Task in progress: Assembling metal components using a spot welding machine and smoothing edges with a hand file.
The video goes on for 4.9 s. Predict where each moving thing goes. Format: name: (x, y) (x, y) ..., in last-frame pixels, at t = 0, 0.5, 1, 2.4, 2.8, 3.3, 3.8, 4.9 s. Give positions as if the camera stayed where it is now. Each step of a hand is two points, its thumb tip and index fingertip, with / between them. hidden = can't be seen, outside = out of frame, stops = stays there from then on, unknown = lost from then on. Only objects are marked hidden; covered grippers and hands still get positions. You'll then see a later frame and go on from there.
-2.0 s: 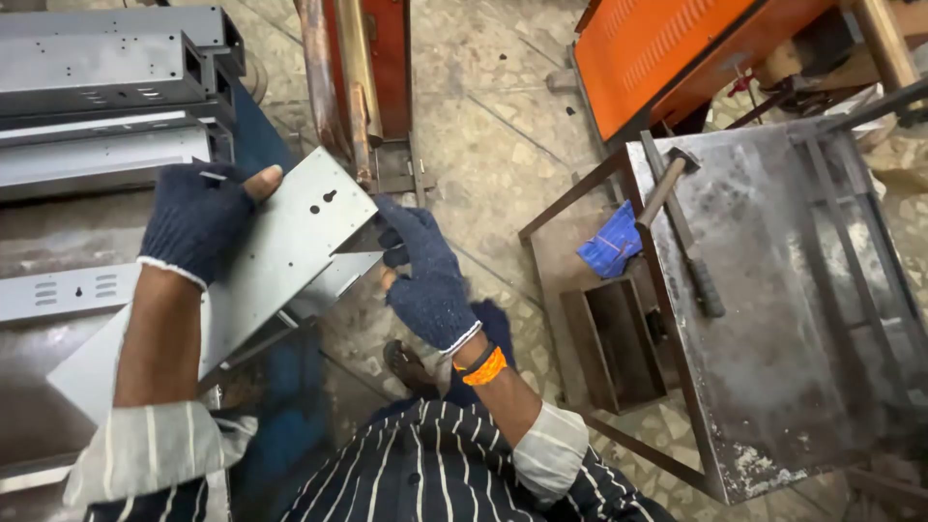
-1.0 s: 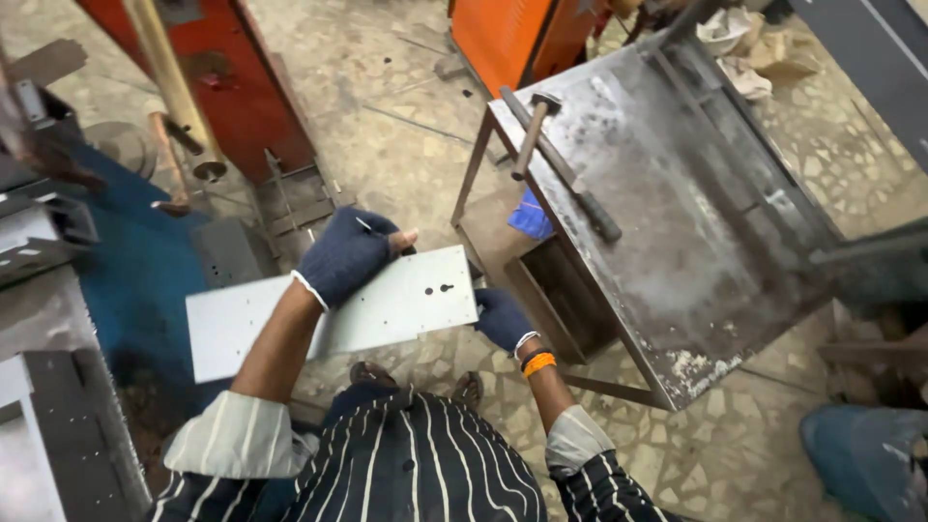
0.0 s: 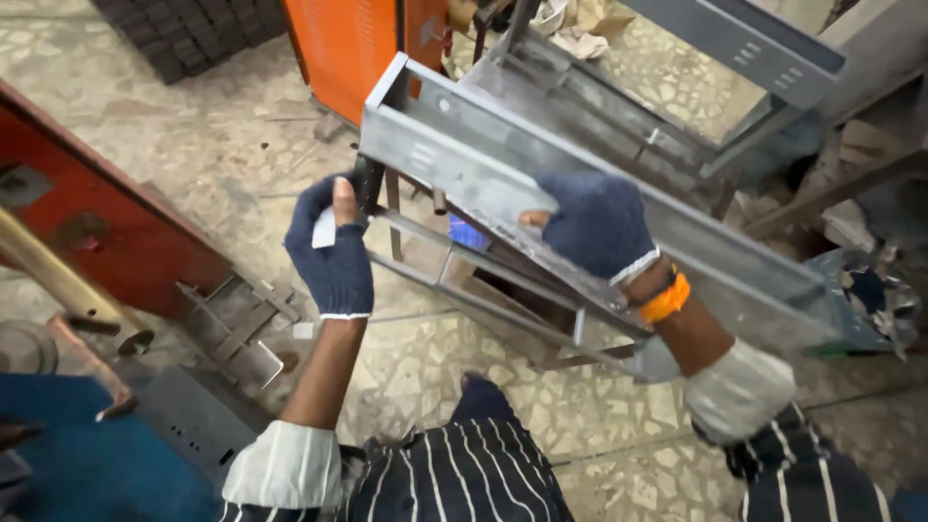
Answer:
gray rectangular sheet-metal frame: (558, 246) (640, 99) (673, 78) (524, 143) stops
gray rectangular sheet-metal frame: outside outside outside outside outside outside outside (343, 399)
small flat metal strip: (325, 229) (445, 213) (470, 187) (238, 479) outside outside hidden (357, 397)
left hand: (347, 183)/(351, 181) (476, 186)/(478, 185) (498, 163)/(501, 169) (247, 428)/(257, 423) outside outside outside (369, 372)/(369, 366)
right hand: (524, 217)/(538, 186) (558, 74)/(569, 45) (607, 57)/(626, 26) (366, 341)/(351, 329) (297, 434)/(285, 427) (321, 464)/(311, 452) (348, 435)/(341, 425) (357, 324)/(334, 319)

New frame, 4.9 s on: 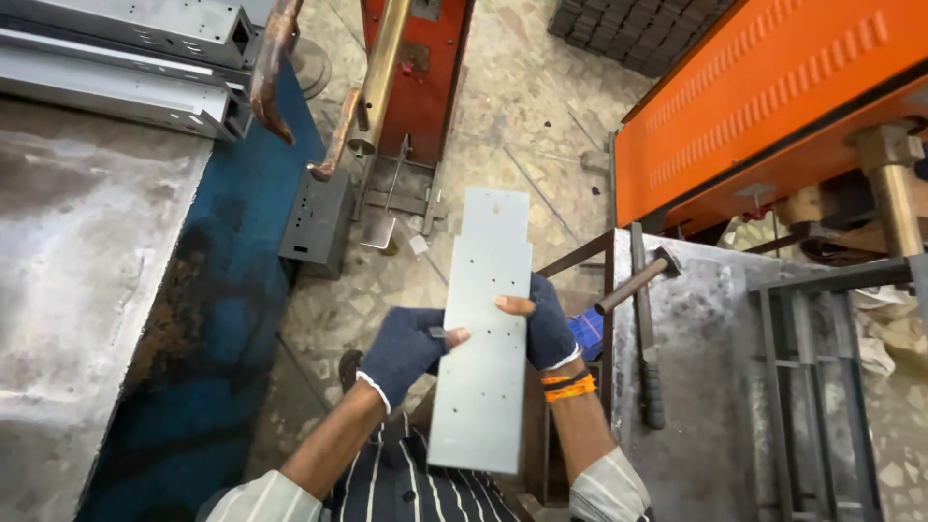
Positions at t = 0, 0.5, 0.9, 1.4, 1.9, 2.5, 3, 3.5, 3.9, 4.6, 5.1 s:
gray rectangular sheet-metal frame: (483, 334) (455, 352) (319, 273) (260, 228) (240, 201) (236, 197) (213, 184) (234, 195) (239, 205) (243, 205) (243, 215)
small flat metal strip: (436, 332) (402, 372) (313, 313) (309, 284) (248, 236) (270, 148) (258, 134) (283, 128) hidden hidden hidden
left hand: (465, 331)/(463, 328) (432, 373)/(428, 380) (349, 316)/(362, 317) (336, 280)/(344, 297) (235, 263)/(290, 219) (262, 162)/(268, 140) (254, 139)/(258, 125) (281, 129)/(297, 116) (289, 116)/(314, 125) (337, 192)/(301, 121) (334, 175)/(309, 122)
right hand: (502, 301)/(488, 277) (461, 305)/(447, 289) (376, 244)/(368, 234) (323, 214)/(384, 150) (327, 239)/(349, 148) (323, 242)/(337, 151) (320, 241)/(336, 147) (320, 242)/(336, 150) (323, 243)/(336, 149) (319, 241)/(333, 148) (313, 241)/(340, 153)

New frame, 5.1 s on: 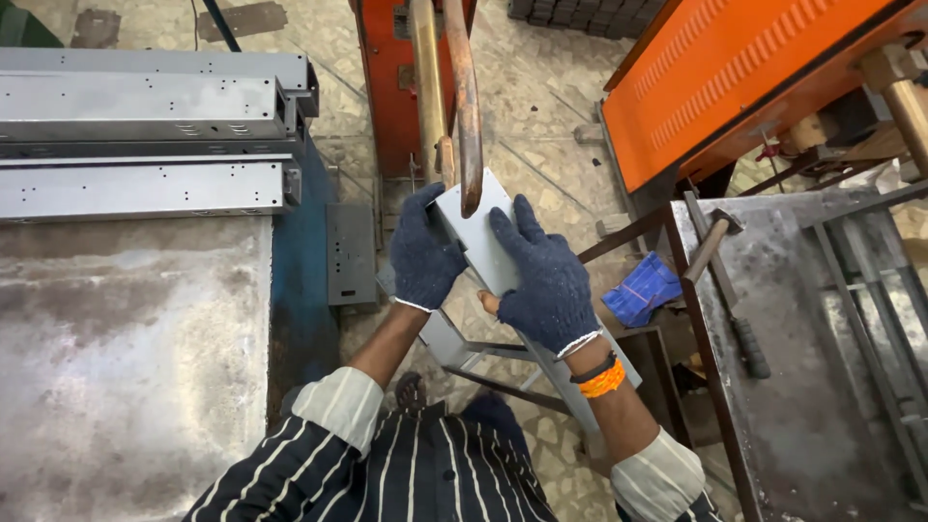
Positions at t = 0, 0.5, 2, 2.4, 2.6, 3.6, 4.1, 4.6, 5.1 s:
gray rectangular sheet-metal frame: (508, 304) (515, 298) (523, 305) (524, 308) (527, 308) (524, 307) (524, 307) (518, 294) (515, 298)
right hand: (487, 300)/(495, 213) (483, 296)/(493, 210) (485, 293)/(485, 208) (492, 299)/(486, 212) (492, 299)/(487, 211) (479, 281)/(479, 194) (481, 280)/(478, 192) (476, 267)/(482, 183) (468, 267)/(491, 173)

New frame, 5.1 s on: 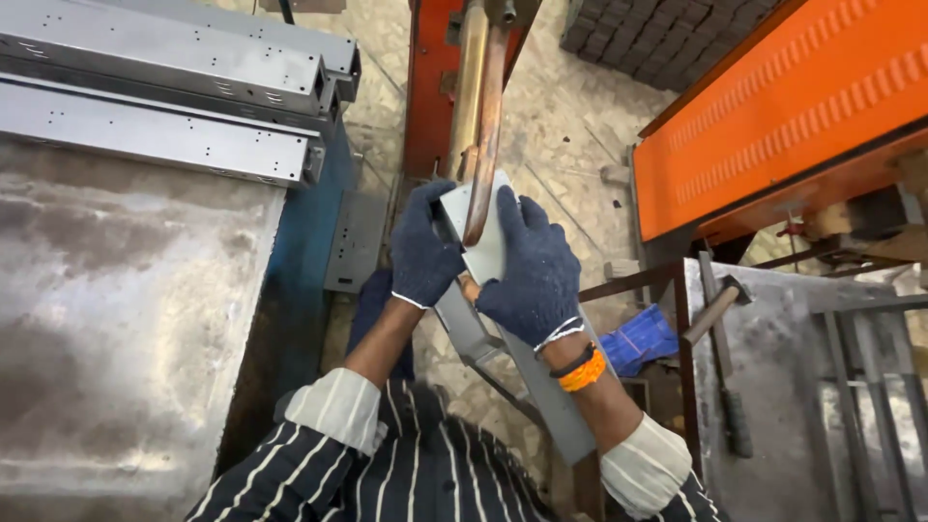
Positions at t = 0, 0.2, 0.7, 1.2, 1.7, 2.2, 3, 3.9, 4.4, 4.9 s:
gray rectangular sheet-metal frame: (508, 319) (515, 323) (555, 301) (558, 295) (557, 298) (515, 321) (483, 330) (538, 456) (523, 388) (548, 360)
small flat metal strip: hidden hidden hidden hidden hidden hidden hidden (425, 312) (443, 263) (485, 268)
left hand: (468, 232)/(446, 190) (470, 245)/(450, 193) (495, 256)/(456, 209) (492, 259)/(455, 216) (500, 269)/(456, 220) (487, 256)/(461, 199) (474, 274)/(472, 218) (413, 318)/(409, 324) (420, 272)/(417, 284) (463, 285)/(459, 286)
right hand: (467, 277)/(511, 189) (473, 286)/(500, 195) (503, 291)/(502, 209) (509, 289)/(496, 205) (505, 293)/(492, 215) (487, 296)/(500, 211) (465, 306)/(523, 231) (492, 409)/(537, 344) (583, 467)/(690, 372) (694, 424)/(743, 309)

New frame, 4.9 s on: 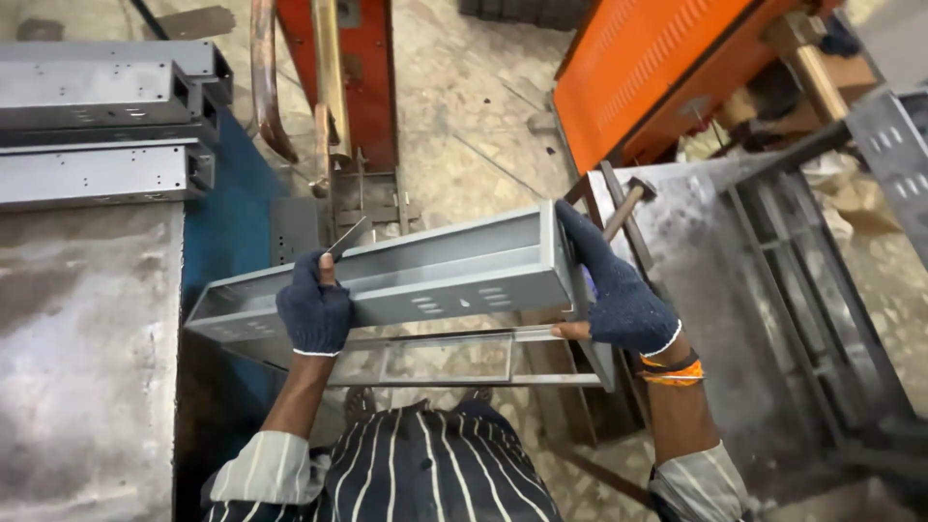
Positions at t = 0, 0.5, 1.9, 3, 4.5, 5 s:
gray rectangular sheet-metal frame: (413, 304) (316, 329) (377, 301) (287, 414) (255, 269) (258, 282)
small flat metal strip: (348, 235) (415, 248) (200, 214) (307, 271) (235, 155) (228, 173)
left hand: (326, 255)/(328, 259) (393, 266)/(389, 264) (159, 238)/(177, 234) (280, 285)/(295, 303) (204, 170)/(228, 196) (196, 189)/(222, 198)
right hand: (552, 327)/(565, 208) (449, 318)/(448, 271) (450, 322)/(474, 299) (402, 323)/(391, 302) (304, 239)/(312, 148) (308, 245)/(321, 159)

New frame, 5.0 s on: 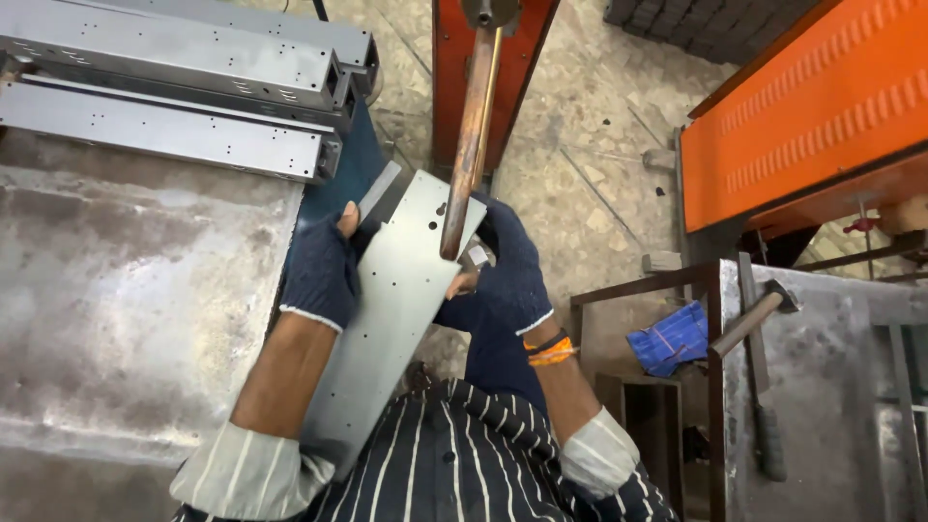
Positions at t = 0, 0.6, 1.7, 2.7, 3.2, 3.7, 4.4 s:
small flat metal strip: (377, 191) (414, 298) (481, 233) hidden hidden hidden hidden
left hand: (346, 205)/(365, 214) (385, 283)/(388, 276) (410, 226)/(406, 195) (406, 218)/(399, 196) (404, 216)/(400, 197) (394, 223)/(389, 204) (390, 227)/(388, 214)
right hand: (442, 289)/(472, 199) (401, 328)/(408, 286) (488, 211)/(480, 195) (439, 250)/(480, 195) (444, 246)/(482, 195) (435, 255)/(472, 201) (458, 253)/(467, 204)

